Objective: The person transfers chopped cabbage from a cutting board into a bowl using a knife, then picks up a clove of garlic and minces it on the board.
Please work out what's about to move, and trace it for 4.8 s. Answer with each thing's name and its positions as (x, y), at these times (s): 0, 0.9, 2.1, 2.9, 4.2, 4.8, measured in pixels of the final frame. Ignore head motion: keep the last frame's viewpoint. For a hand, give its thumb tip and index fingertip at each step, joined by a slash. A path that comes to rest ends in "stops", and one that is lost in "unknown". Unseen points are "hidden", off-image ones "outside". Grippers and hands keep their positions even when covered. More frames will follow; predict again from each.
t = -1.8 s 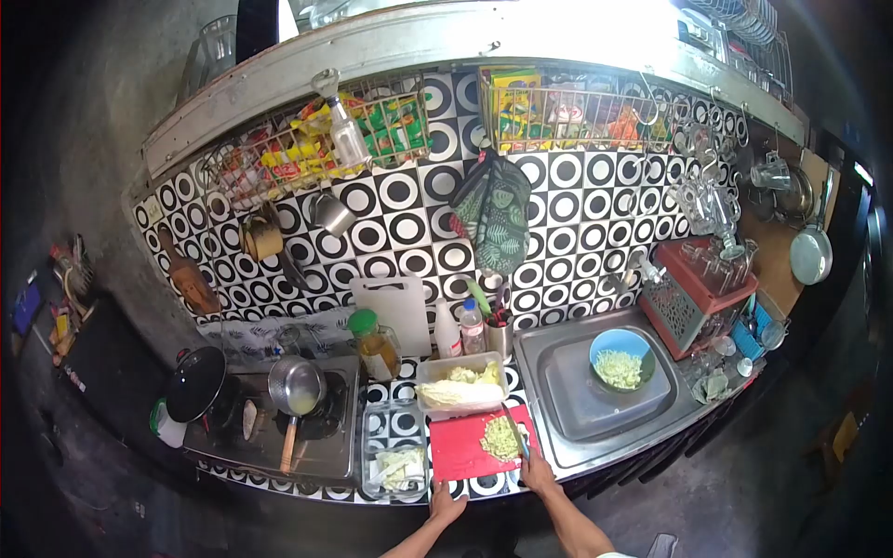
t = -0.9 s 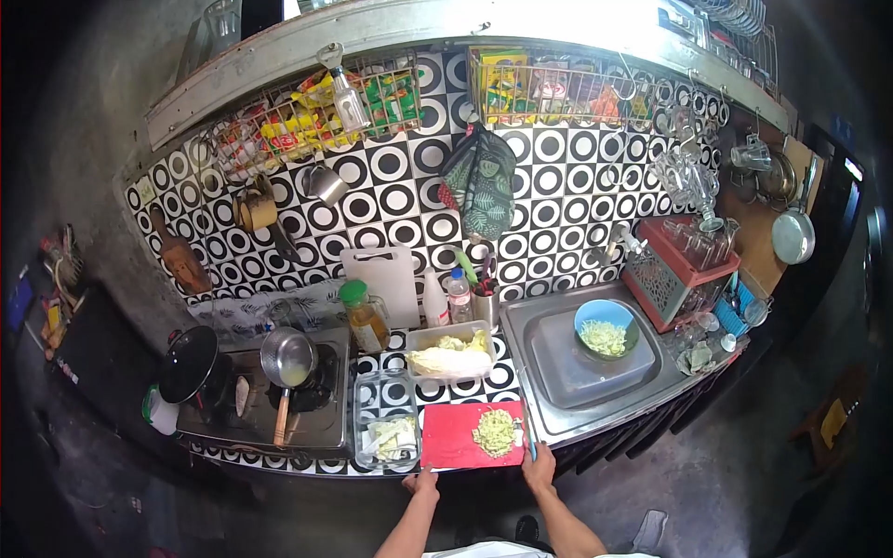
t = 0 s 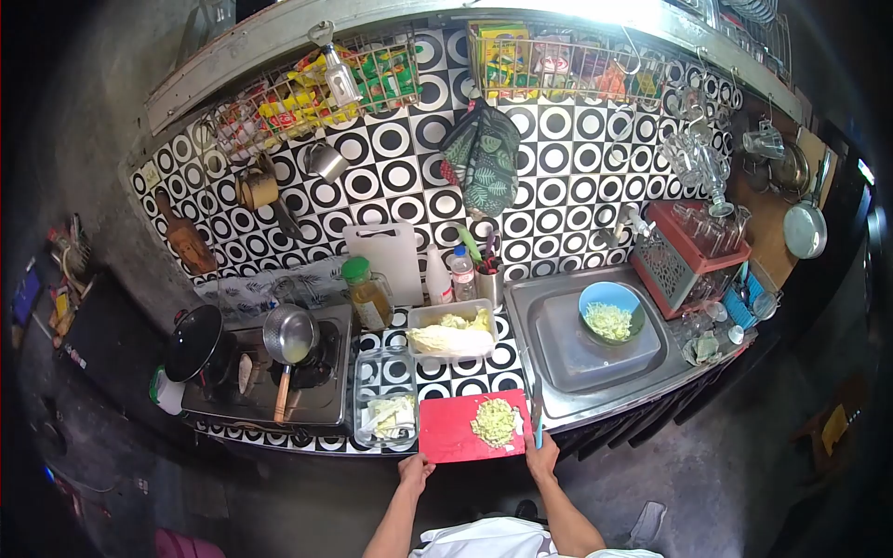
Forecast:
red cutting board: (474, 425) (494, 431) (615, 350) (602, 343) stops
blue-handled knife: (537, 416) (565, 427) (666, 343) (662, 316) (641, 327) (639, 322)
pile of chopped cabbage: (494, 421) (519, 430) (634, 343) (622, 335) (622, 323) (623, 326)
left hand: (427, 456)/(426, 454) (442, 450)/(442, 440) (584, 359)/(581, 357) (572, 357)/(570, 353) stops
right hand: (528, 436)/(535, 434) (550, 455)/(558, 450) (663, 360)/(664, 360) (683, 331)/(678, 332) (650, 344)/(647, 346) (651, 337)/(648, 338)

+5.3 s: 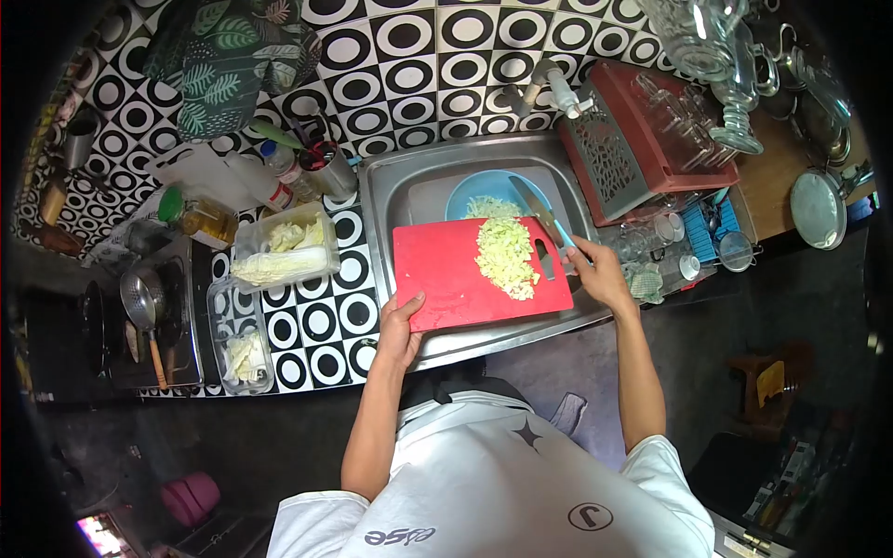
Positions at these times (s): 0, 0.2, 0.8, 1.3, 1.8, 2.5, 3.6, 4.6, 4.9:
blue-handled knife: (543, 215) (564, 220) (556, 218) (531, 228) (529, 222) (524, 225) (528, 234) (520, 218) (519, 224)
pile of chopped cabbage: (507, 255) (501, 250) (489, 242) (512, 261) stops
left hand: (421, 292)/(424, 279) (416, 289)/(421, 277) (404, 291)/(405, 277) (430, 304)/(427, 290) unknown
right hand: (571, 248)/(565, 238) (578, 245)/(571, 235) (591, 243)/(584, 233) (569, 233)/(560, 225) (567, 225)/(559, 216) (562, 232)/(555, 224) (566, 241)/(559, 233) (555, 225)/(548, 218) (557, 230)/(550, 222)

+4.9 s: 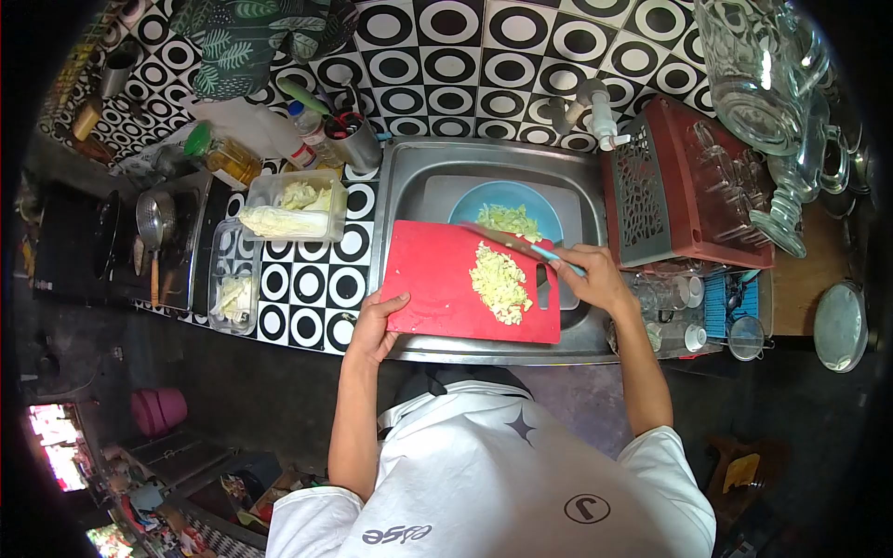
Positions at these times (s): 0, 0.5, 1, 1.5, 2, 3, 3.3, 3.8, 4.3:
red cutting board: (472, 282) (470, 282) (471, 280) (467, 263) (469, 262) (465, 279) stops
blue-handled knife: (520, 246) (513, 262) (511, 262) (520, 256) (519, 255) (519, 267) (526, 242) (520, 256) (522, 250)
pile of chopped cabbage: (501, 283) (499, 284) (500, 285) (496, 264) (495, 265) (494, 283) stops
left hand: (406, 293)/(413, 281) (406, 292)/(412, 281) (403, 290)/(415, 283) (416, 294)/(390, 262) (425, 321)/(392, 260) (403, 325)/(426, 304) (402, 326)/(425, 304) (417, 333)/(427, 313) (420, 332)/(427, 314)
right hand: (559, 263)/(554, 253) (554, 276)/(550, 267) (552, 274)/(547, 265) (555, 273)/(552, 262) (554, 275)/(551, 264) (558, 282)/(553, 271) (561, 261)/(557, 251) (554, 274)/(551, 265) (558, 268)/(554, 258)

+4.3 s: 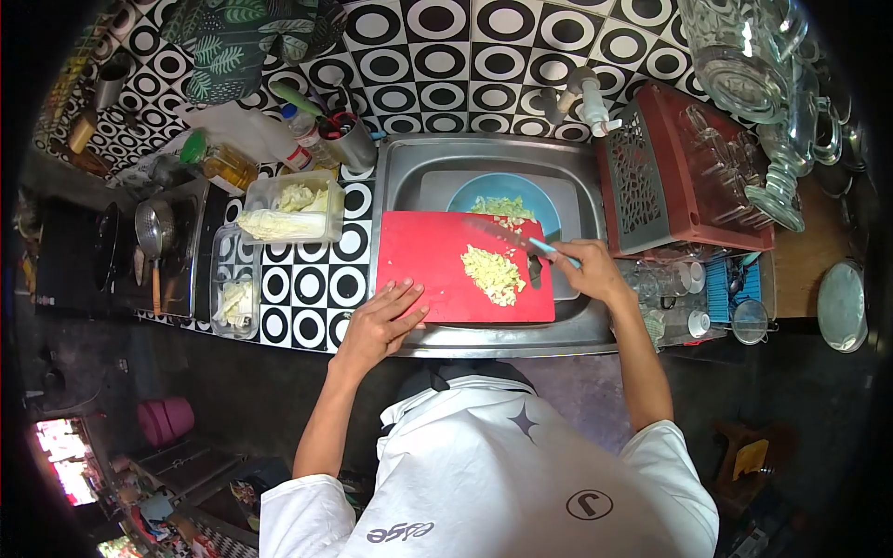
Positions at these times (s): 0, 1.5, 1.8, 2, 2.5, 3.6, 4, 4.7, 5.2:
blue-handled knife: (519, 240) (513, 269) (516, 252) (519, 245) (508, 277) (496, 272) (525, 226) (539, 211) (537, 214)
pile of chopped cabbage: (493, 273) (499, 252) (498, 252) (500, 253) (502, 237) stops
left hand: (420, 326)/(427, 308) (410, 318)/(428, 303) (413, 315)/(430, 300) (412, 316)/(429, 299) (416, 317)/(431, 301) (413, 322)/(430, 305) (408, 325)/(428, 311) (400, 320)/(392, 299) (393, 288)/(389, 272)
right hand: (556, 256)/(551, 247) (555, 285)/(549, 274) (556, 270)/(550, 260) (558, 262)/(551, 250) (549, 293)/(544, 283) (537, 287)/(533, 277) (555, 249)/(555, 241) (560, 244)/(558, 232) (561, 246)/(564, 235)

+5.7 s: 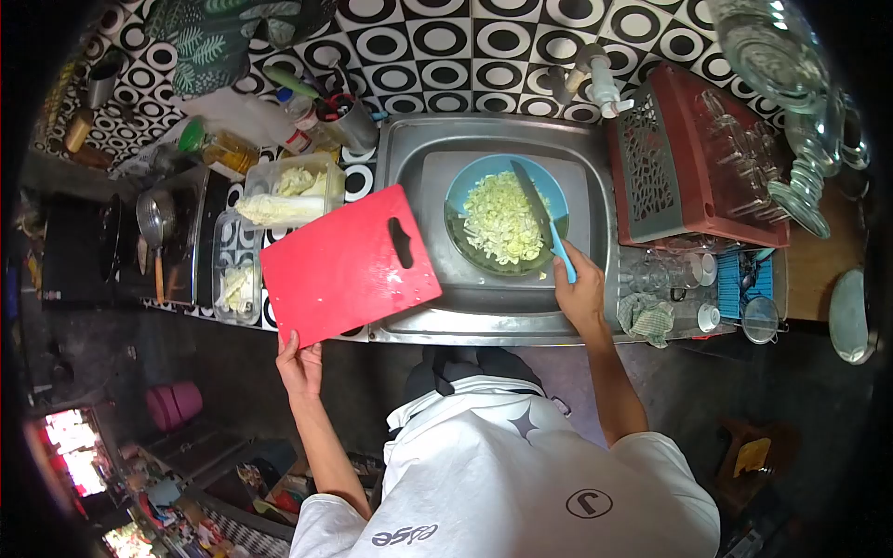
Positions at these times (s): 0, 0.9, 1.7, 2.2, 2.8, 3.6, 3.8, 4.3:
red cutting board: (349, 268) (323, 279) (310, 281) stops
blue-handled knife: (543, 218) (535, 225) (505, 261) (548, 270) (567, 228) (558, 201) (547, 219) (575, 274)
left hand: (291, 329)/(287, 313) (274, 305)/(282, 300) (282, 323)/(279, 314) (549, 294)/(549, 283) (528, 303)/(530, 294) (521, 262)/(514, 242) (523, 258)/(518, 236) (528, 270)/(524, 263)
right hand: (560, 260)/(562, 241) (550, 274)/(560, 251) (542, 307)/(539, 280) (598, 302)/(583, 280) (612, 255)/(595, 239) (582, 225)/(567, 210) (585, 252)/(572, 233) (603, 322)/(595, 300)

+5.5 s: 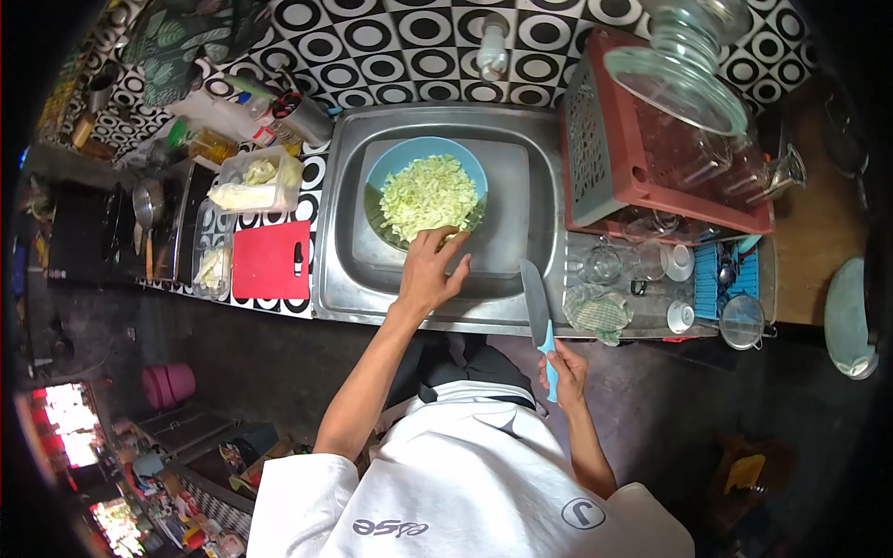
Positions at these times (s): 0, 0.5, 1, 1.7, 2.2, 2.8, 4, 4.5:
blue-handled knife: (540, 324) (505, 241) (464, 236) (380, 283) (302, 319) (287, 231) (230, 321) (211, 287)
left hand: (464, 258)/(466, 235) (428, 270)/(428, 250) (369, 321)/(365, 307) (295, 374)/(289, 358) (203, 374)/(228, 349) (195, 319)/(211, 311) (195, 272)/(199, 269) (174, 267)/(172, 266)
right hand: (550, 353)/(545, 337) (500, 256)/(494, 268) (457, 260)/(460, 271) (377, 326)/(392, 310) (309, 343)/(302, 324) (293, 268)/(301, 253) (221, 349)/(229, 348) (210, 313)/(220, 312)

